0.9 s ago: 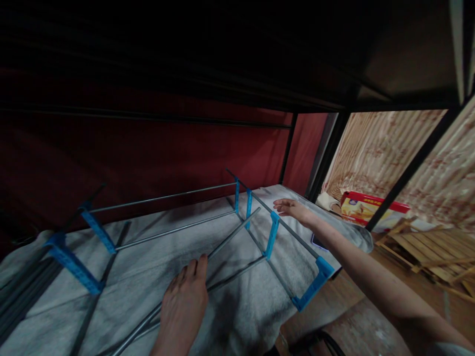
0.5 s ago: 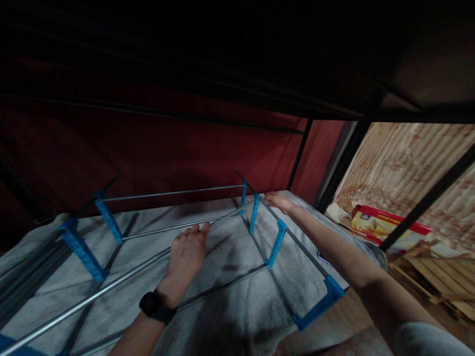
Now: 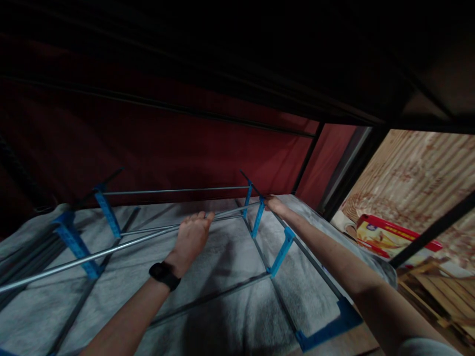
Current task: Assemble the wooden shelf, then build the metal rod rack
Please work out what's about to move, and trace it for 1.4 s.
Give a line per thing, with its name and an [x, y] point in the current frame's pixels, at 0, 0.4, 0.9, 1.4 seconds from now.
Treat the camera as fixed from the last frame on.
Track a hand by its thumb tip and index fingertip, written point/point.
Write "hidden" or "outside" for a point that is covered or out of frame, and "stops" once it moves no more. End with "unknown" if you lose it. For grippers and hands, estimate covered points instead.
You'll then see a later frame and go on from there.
silver metal rod: [167, 229] [168, 228] [165, 221] [164, 214]
left hand: [204, 223]/[212, 218] [203, 222]/[213, 216] [205, 218]/[212, 215] [200, 214]/[212, 209]

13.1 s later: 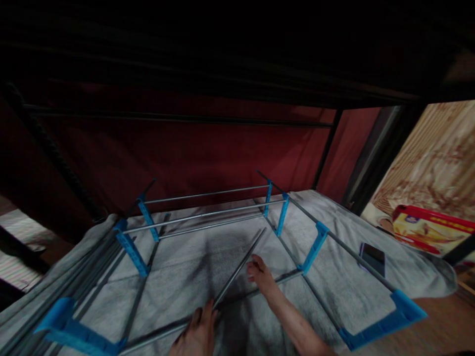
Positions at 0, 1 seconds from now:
right hand: [249, 267]/[248, 257] [222, 225]/[223, 227]

